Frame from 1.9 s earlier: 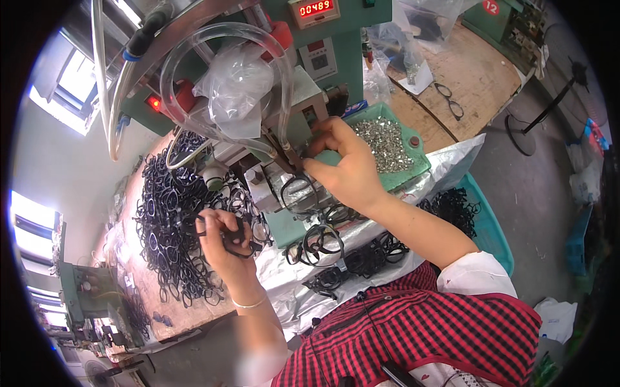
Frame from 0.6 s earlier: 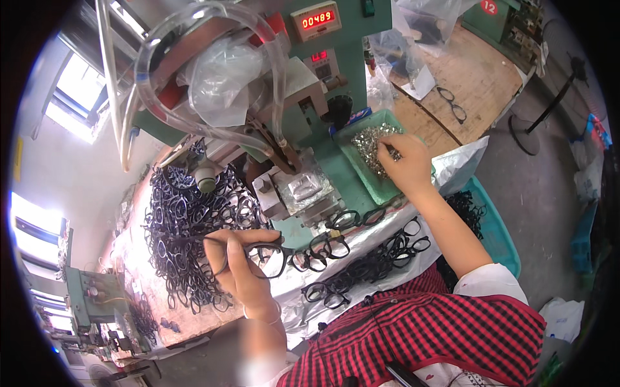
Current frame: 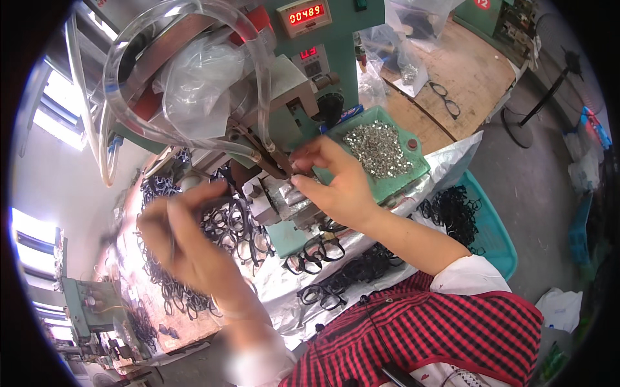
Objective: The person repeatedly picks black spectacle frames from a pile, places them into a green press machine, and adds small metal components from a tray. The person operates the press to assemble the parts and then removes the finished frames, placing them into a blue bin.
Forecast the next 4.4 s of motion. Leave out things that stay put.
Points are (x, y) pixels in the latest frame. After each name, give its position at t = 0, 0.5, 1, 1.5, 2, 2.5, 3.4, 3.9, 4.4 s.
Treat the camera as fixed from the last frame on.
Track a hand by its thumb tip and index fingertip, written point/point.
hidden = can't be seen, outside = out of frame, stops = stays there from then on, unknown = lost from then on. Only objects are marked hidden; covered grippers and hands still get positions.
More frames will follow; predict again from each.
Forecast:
black spectacle frame: (184, 221) (258, 281) (315, 225) (320, 222) (320, 224) (320, 224) hidden hidden hidden
black spectacle frame: hidden hidden hidden hidden hidden (215, 273) (317, 288) (310, 227) (318, 226)
left hand: (166, 215)/(175, 206) (249, 255)/(264, 251) (320, 213)/(329, 222) (313, 228)/(335, 238) (218, 233)/(212, 229) (208, 265)/(213, 270) (311, 272)/(325, 284) (319, 214)/(329, 228) (166, 229)/(164, 229)
right hand: (299, 180)/(297, 158) (319, 193)/(306, 186) (415, 117)/(414, 111) (374, 149)/(375, 142) (363, 142)/(361, 134) (420, 173)/(419, 165) (309, 186)/(304, 151) (359, 158)/(357, 153) (370, 150)/(368, 143)

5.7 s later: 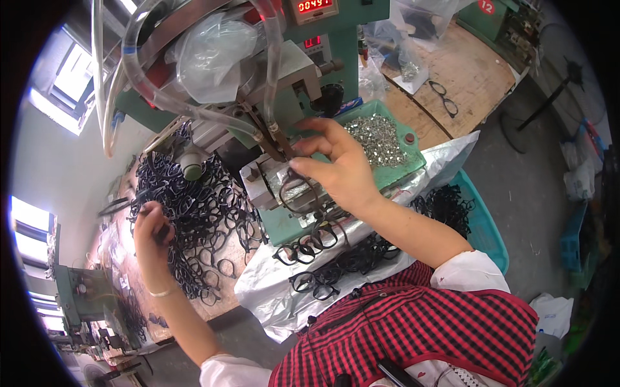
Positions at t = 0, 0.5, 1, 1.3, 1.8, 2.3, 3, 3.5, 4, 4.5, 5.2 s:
black spectacle frame: (140, 208) (309, 214) (311, 214) (311, 212) (311, 212) (311, 212) hidden hidden hidden hidden hidden
black spectacle frame: hidden (273, 193) (278, 193) (280, 194) (284, 208) (284, 213) (304, 210) (310, 207) (312, 212) stops
black spectacle frame: hidden hidden hidden hidden hidden hidden hidden hidden hidden (234, 227) (172, 240)
left hand: (160, 212)/(163, 209) (316, 202)/(337, 227) (308, 209)/(339, 232) (250, 232)/(240, 229) (276, 216)/(275, 214) (278, 217)/(275, 204) (313, 237)/(315, 228) (308, 242)/(318, 229) outside/(304, 379) (238, 236)/(232, 230) (177, 222)/(180, 206)
right hand: (297, 164)/(301, 129) (359, 135)/(357, 115) (368, 145)/(371, 139) (375, 140)/(373, 135) (379, 125)/(379, 118) (306, 160)/(308, 136) (341, 156)/(336, 140) (363, 149)/(365, 144) (366, 133)/(361, 126) (387, 157)/(386, 150) (296, 167)/(298, 128)

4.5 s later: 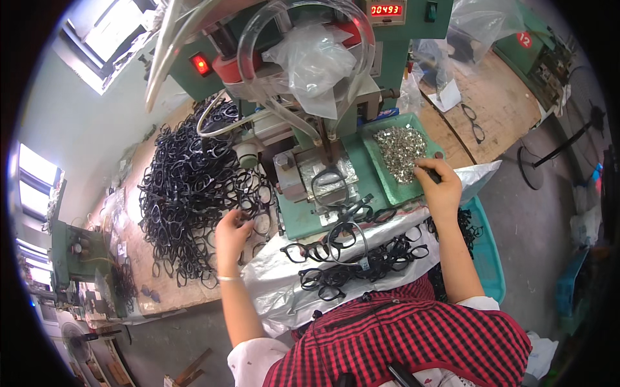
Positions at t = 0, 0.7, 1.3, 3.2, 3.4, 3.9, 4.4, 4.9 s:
black spectacle frame: (248, 215) (197, 217) (199, 245) (337, 212) stops
left hand: (251, 224)/(246, 217) (208, 198)/(212, 183) (179, 228)/(203, 214) (344, 197)/(351, 210) (346, 198)/(350, 210) (216, 243)/(223, 237) (257, 227)/(250, 234) (235, 191)/(229, 182)
right hand: (415, 171)/(415, 163) (332, 165)/(338, 127) (335, 165)/(342, 137) (413, 149)/(416, 144) (421, 137)/(422, 133) (424, 147)/(428, 140) (406, 157)/(407, 146) (347, 156)/(351, 132)

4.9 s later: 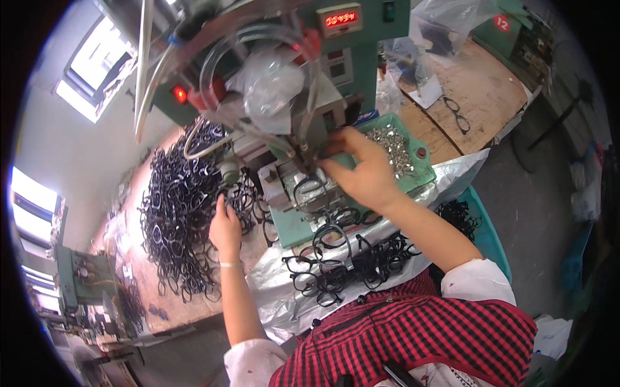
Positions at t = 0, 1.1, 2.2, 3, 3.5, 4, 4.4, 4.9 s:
black spectacle frame: hidden hidden (212, 249) (178, 231) (185, 228) (249, 235) (320, 219) (321, 221)
black spectacle frame: hidden hidden hidden (238, 235) (254, 232) (281, 244) (346, 265) (332, 258)
left hand: (230, 208)/(223, 199) (328, 229)/(333, 224) (205, 250)/(212, 257) (158, 230)/(193, 196) (155, 225)/(198, 204) (214, 212)/(259, 216) (313, 200)/(339, 212) (325, 272)/(333, 252)
right hand: (327, 164)/(327, 141) (377, 164)/(377, 156) (430, 171)/(430, 165) (312, 173)/(316, 142) (312, 175)/(323, 148) (317, 191)/(315, 147) (370, 156)/(368, 145) (405, 143)/(402, 143)

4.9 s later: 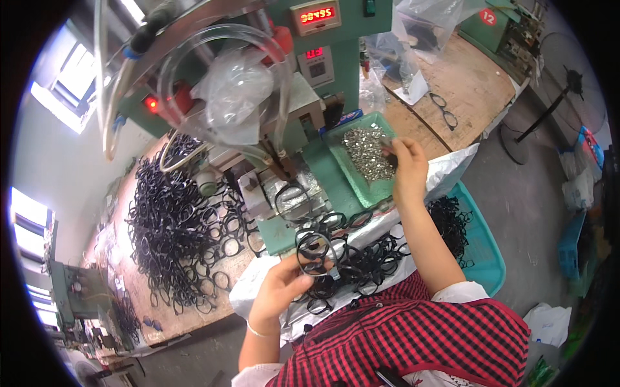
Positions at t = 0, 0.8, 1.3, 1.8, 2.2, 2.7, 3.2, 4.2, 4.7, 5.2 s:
black spectacle frame: (320, 263) (324, 260) (326, 265) (302, 224) (310, 226) (309, 223) (309, 223) hidden hidden hidden
black spectacle frame: hidden hidden hidden hidden hidden hidden (210, 253) (295, 242) (310, 219) (306, 225)
left hand: (312, 279)/(320, 257) (339, 271)/(343, 272) (336, 264)/(344, 267) (307, 208)/(318, 227) (307, 213)/(332, 231) (243, 232)/(241, 226) (192, 244)/(203, 243) (302, 265)/(306, 255) (316, 241)/(323, 225) (199, 206)/(203, 195)
right hand: (391, 141)/(388, 141) (320, 175)/(317, 154) (296, 178)/(300, 141) (369, 160)/(370, 150) (359, 148)/(362, 142) (350, 147)/(349, 139) (388, 176)/(385, 169) (337, 165)/(334, 144) (371, 145)/(372, 141) (353, 147)/(348, 140)

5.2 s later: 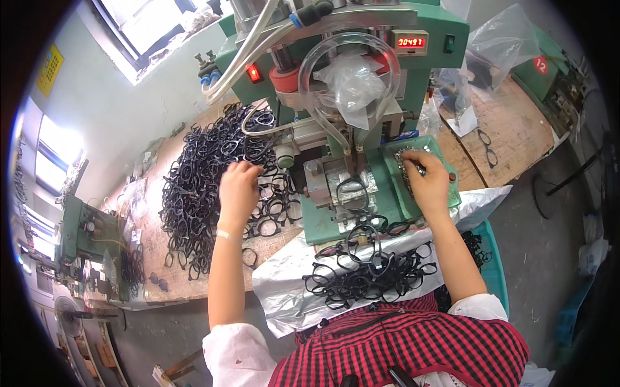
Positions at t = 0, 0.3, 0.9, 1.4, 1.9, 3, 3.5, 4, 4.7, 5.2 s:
black spectacle frame: hidden (268, 204) (277, 213) (365, 270) (362, 218) (362, 219) (362, 219) hidden hidden hidden
black spectacle frame: hidden hidden hidden hidden hidden (259, 218) (319, 243) (339, 248) (282, 197) (273, 160)
left hand: (253, 182)/(259, 172) (269, 211)/(272, 203) (248, 192)/(271, 197) (357, 260)/(361, 275) (366, 205)/(376, 220) (233, 209)/(247, 201) (321, 250)/(318, 239) (343, 252)/(341, 248) (277, 204)/(279, 192) (274, 166)/(266, 152)
right hand: (408, 163)/(406, 156) (450, 199)/(451, 192) (366, 173)/(373, 150) (368, 185)/(369, 153) (416, 177)/(421, 171) (414, 193)/(413, 185) (367, 174)/(375, 151) (389, 171)/(388, 152) (396, 160)/(397, 153) (355, 176)/(366, 154)

